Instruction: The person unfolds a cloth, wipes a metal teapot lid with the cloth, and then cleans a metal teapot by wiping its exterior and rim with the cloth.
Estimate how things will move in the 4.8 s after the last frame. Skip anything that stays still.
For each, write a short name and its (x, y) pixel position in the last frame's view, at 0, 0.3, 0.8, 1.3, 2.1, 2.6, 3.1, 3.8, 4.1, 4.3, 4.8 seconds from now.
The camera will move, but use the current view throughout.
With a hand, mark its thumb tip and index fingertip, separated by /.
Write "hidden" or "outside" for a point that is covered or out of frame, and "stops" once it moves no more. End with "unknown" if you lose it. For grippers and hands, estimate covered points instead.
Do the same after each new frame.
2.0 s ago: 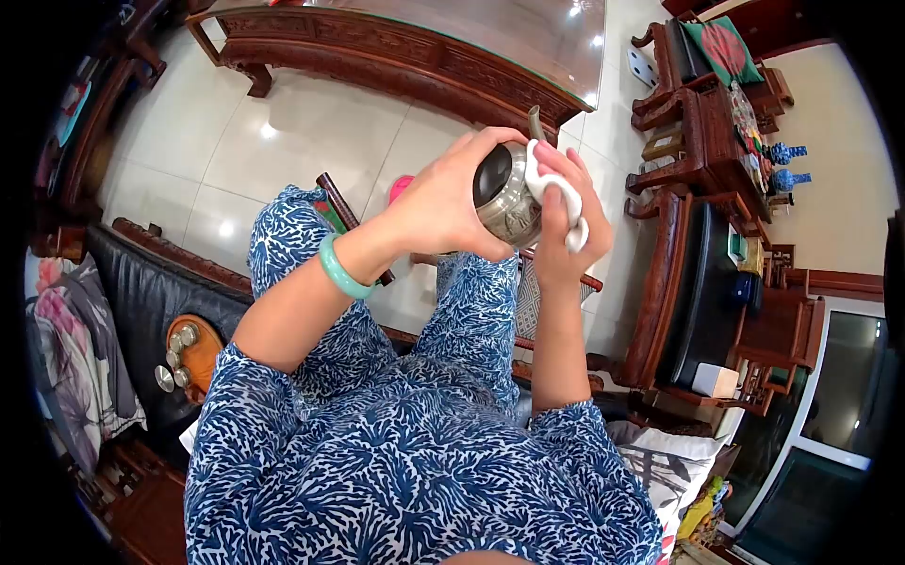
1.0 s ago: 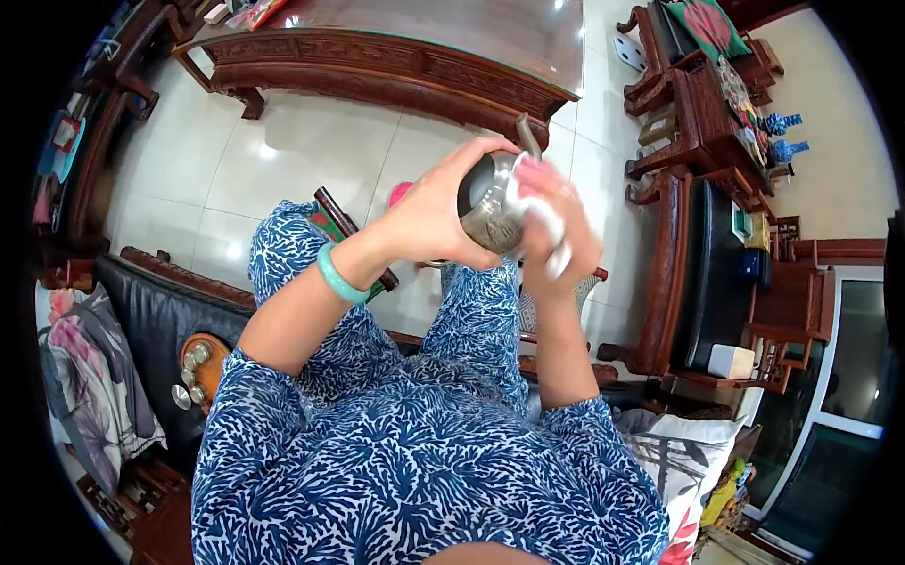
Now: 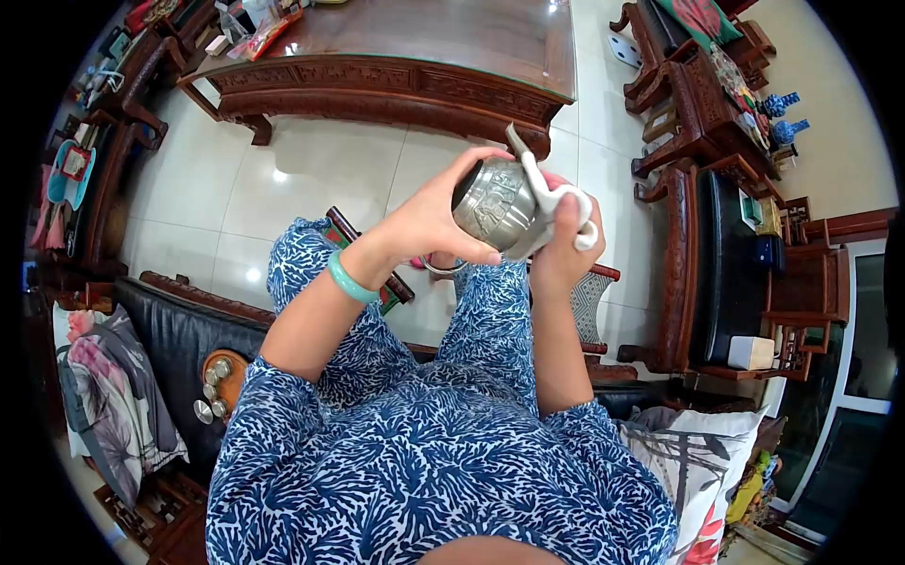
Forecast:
engraved metal teapot: (495, 203) (487, 194) (480, 200) (486, 218) (489, 235) (491, 238) (492, 232) (492, 238) (496, 241) (499, 247) (506, 239)
white cloth: (560, 206) (547, 223) (521, 231) (524, 242) (537, 246) (540, 248) (544, 247) (540, 232) (546, 235) (549, 241) (538, 258)
left hand: (496, 264)/(511, 155) (493, 250)/(490, 152) (486, 247)/(477, 167) (479, 260)/(486, 183) (480, 282)/(499, 202) (482, 286)/(501, 211) (481, 282)/(503, 203) (482, 286)/(502, 204) (482, 289)/(510, 202) (485, 294)/(516, 204) (488, 283)/(528, 196)
right hand: (551, 199)/(548, 193) (524, 216)/(534, 198) (497, 226)/(513, 209) (508, 238)/(513, 222) (501, 236)/(526, 219) (516, 236)/(530, 218) (524, 236)/(530, 220) (513, 221)/(523, 213) (515, 227)/(525, 218) (519, 234)/(531, 225) (514, 252)/(529, 235)

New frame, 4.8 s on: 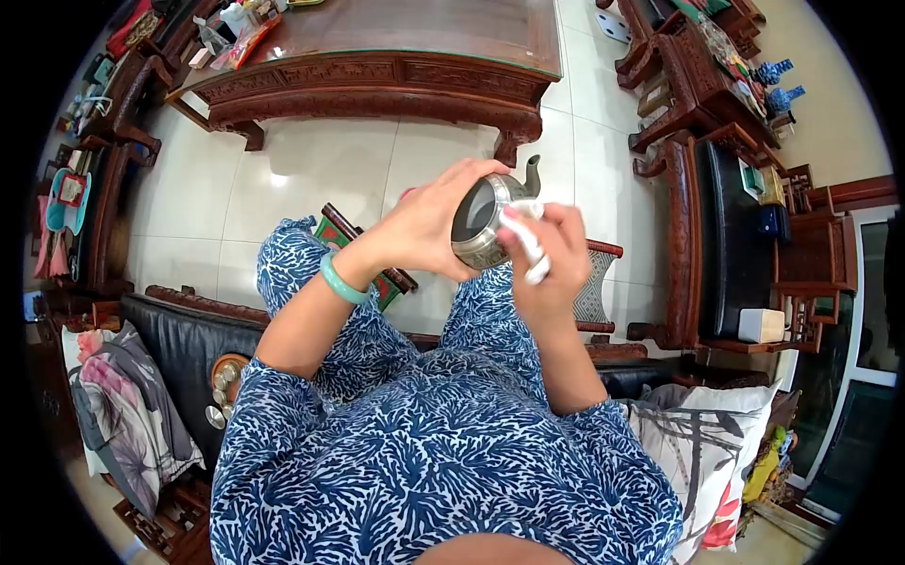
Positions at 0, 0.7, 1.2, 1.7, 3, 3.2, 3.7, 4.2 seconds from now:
engraved metal teapot: (491, 219) (491, 210) (501, 232) (538, 181) (467, 184) (463, 188) (465, 179) (465, 213)
white cloth: (525, 236) (494, 275) (570, 223) (614, 224) (532, 196) (502, 207) (536, 190) (529, 179)
left hand: (476, 266)/(509, 172) (478, 265)/(505, 165) (482, 279)/(527, 179) (493, 209)/(490, 144) (449, 150)/(457, 128) (453, 153)/(461, 129) (437, 163)/(456, 115) (437, 182)/(478, 135)
right hand: (500, 232)/(512, 212) (478, 268)/(485, 247) (540, 215)/(550, 181) (589, 189)/(596, 179) (507, 211)/(499, 188) (491, 204)/(480, 186) (515, 176)/(525, 162) (502, 172)/(504, 161)

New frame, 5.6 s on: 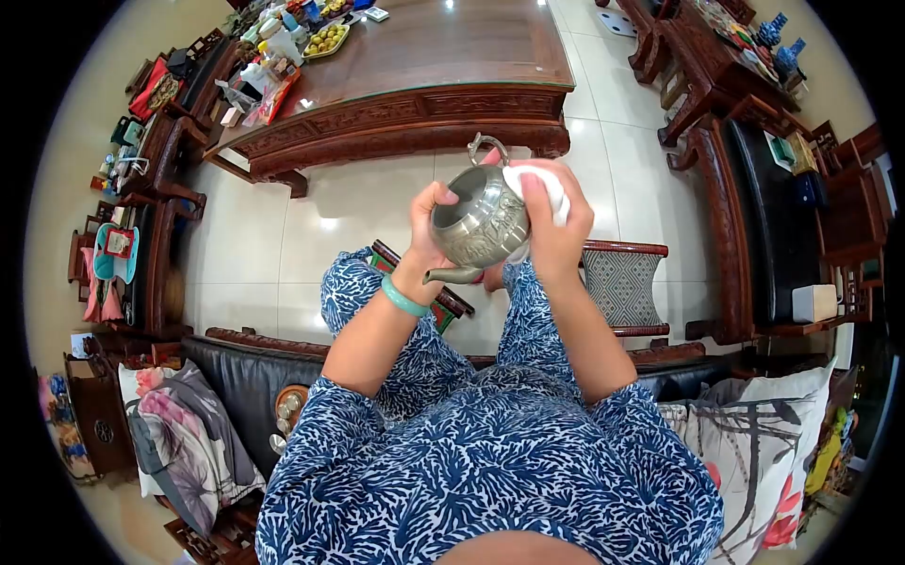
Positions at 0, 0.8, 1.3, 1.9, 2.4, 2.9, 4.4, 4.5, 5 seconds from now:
engraved metal teapot: (482, 216) (485, 215) (485, 222) (483, 209) (497, 289) (530, 378) (473, 197) (470, 197) (473, 184)
white cloth: (540, 189) (543, 177) (542, 186) (491, 268) (607, 288) hidden (534, 174) (536, 187) (541, 171)
left hand: (447, 186)/(497, 161) (454, 190)/(502, 175) (452, 194)/(510, 171) (454, 186)/(512, 163) (443, 247)/(518, 173) (472, 289)/(653, 261) (440, 171)/(494, 124) (439, 175)/(495, 128) (440, 157)/(483, 113)
right hand: (515, 180)/(514, 171) (523, 167)/(512, 167) (524, 175)/(515, 173) (482, 249)/(482, 233) (554, 334)/(585, 248) (686, 471)/(703, 474) (516, 170)/(513, 151) (521, 183)/(517, 163) (515, 170)/(516, 148)

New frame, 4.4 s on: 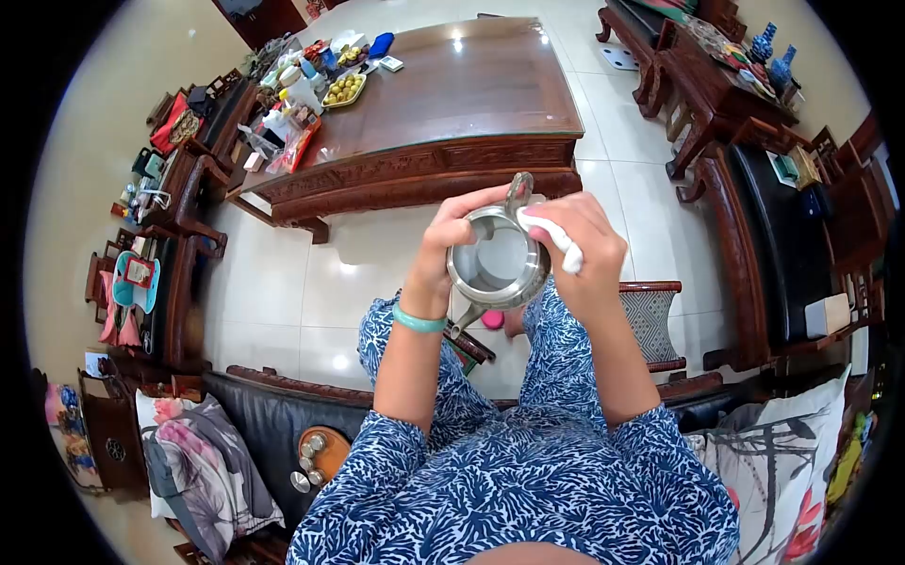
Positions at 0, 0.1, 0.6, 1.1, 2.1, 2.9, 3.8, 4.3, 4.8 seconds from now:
engraved metal teapot: (498, 257) (495, 257) (497, 244) (496, 214) (512, 211) (495, 206) (500, 211) (484, 208) (489, 208)
white cloth: (553, 236) (555, 248) (559, 233) (522, 252) (592, 222) (586, 207) (584, 200) (571, 205) (577, 209)
left hand: (468, 235)/(514, 185) (468, 239)/(515, 190) (467, 220)/(504, 175) (468, 206)/(488, 184) (536, 244)/(472, 170) (499, 232)/(456, 164) (495, 227)/(465, 171) (472, 220)/(447, 172) (449, 207)/(467, 172)
right hand: (537, 233)/(534, 215) (542, 243)/(538, 226) (535, 231)/(536, 212) (501, 261)/(506, 234) (576, 199)/(573, 197) (563, 189)/(557, 191) (563, 178)/(556, 187) (549, 187)/(541, 185) (559, 181)/(543, 188)

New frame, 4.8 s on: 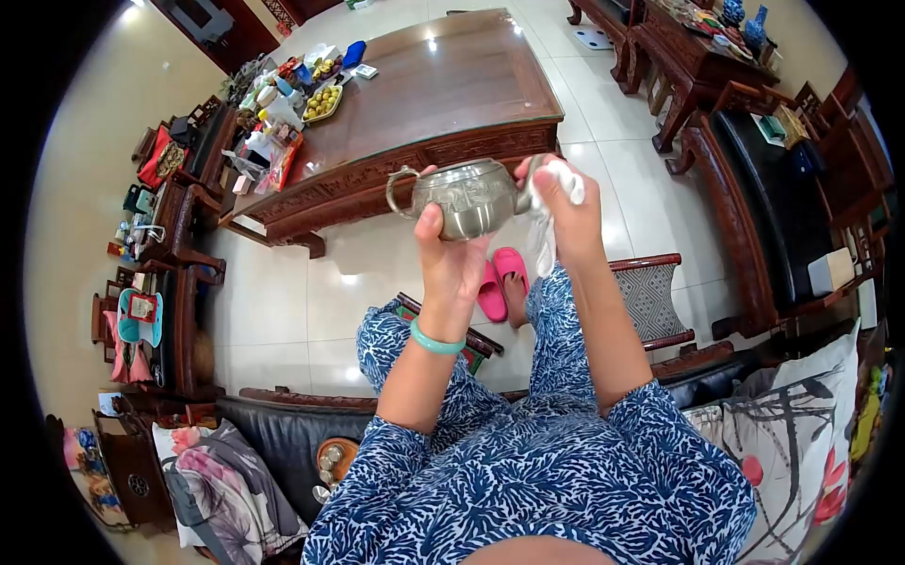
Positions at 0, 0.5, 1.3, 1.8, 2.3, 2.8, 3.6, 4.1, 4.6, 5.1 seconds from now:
engraved metal teapot: (467, 199) (476, 198) (464, 200) (470, 198) (482, 199) (471, 199) (479, 200) (466, 198) (477, 205) (492, 192)
white cloth: (556, 189) (558, 176) (538, 186) (534, 192) (547, 174) (527, 212) (539, 215) (550, 228) (511, 224) (542, 214)
left hand: (425, 204)/(442, 167) (413, 194)/(479, 170) (405, 201)/(466, 173) (411, 195)/(487, 175) (421, 195)/(488, 177) (411, 200)/(468, 181) (467, 202)/(451, 173) (460, 235)/(436, 160) (523, 246)/(471, 168) (519, 216)/(473, 157)
right hand: (534, 163)/(519, 173) (530, 159)/(517, 172) (506, 175)/(510, 163) (495, 206)/(499, 173) (533, 160)/(541, 146) (504, 202)/(516, 180) (525, 206)/(520, 183) (521, 217)/(523, 196) (492, 224)/(473, 202) (519, 187)/(513, 182)

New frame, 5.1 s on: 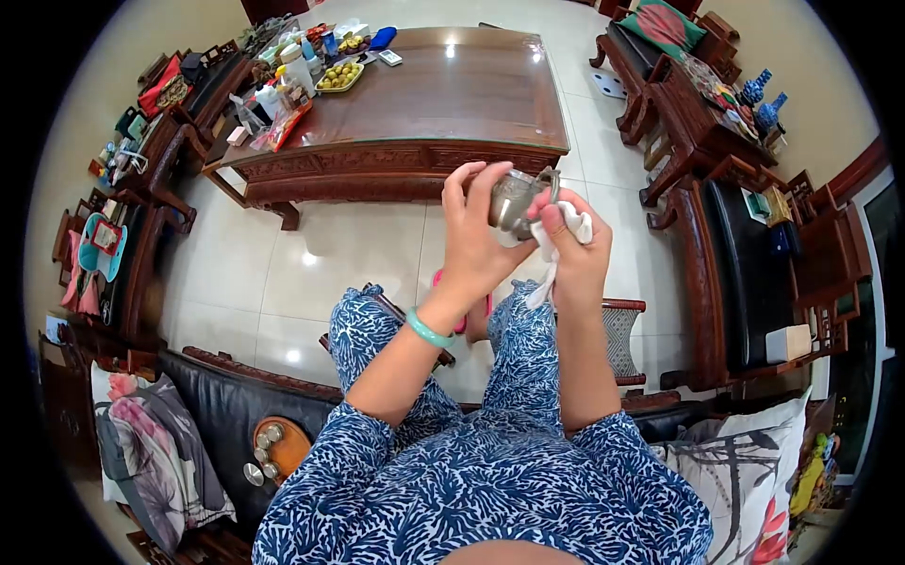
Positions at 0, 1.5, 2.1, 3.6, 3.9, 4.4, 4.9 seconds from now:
engraved metal teapot: (516, 202) (541, 276) (513, 235) (541, 194) (496, 196) (485, 172) (497, 182)
white cloth: (560, 233) (610, 232) (589, 227) (573, 242) (535, 252) (532, 272) (512, 294)
left hand: (530, 231)/(509, 165) (527, 219)/(558, 229) (500, 238)/(515, 192) (494, 209)/(522, 211) (463, 197)/(499, 195) (471, 200)/(483, 180) (475, 211)/(484, 183)
right hand: (546, 204)/(540, 198) (577, 221)/(575, 225) (566, 218)/(579, 208) (561, 214)/(574, 216) (526, 225)/(537, 217) (526, 225)/(532, 217) (518, 238)/(514, 229)

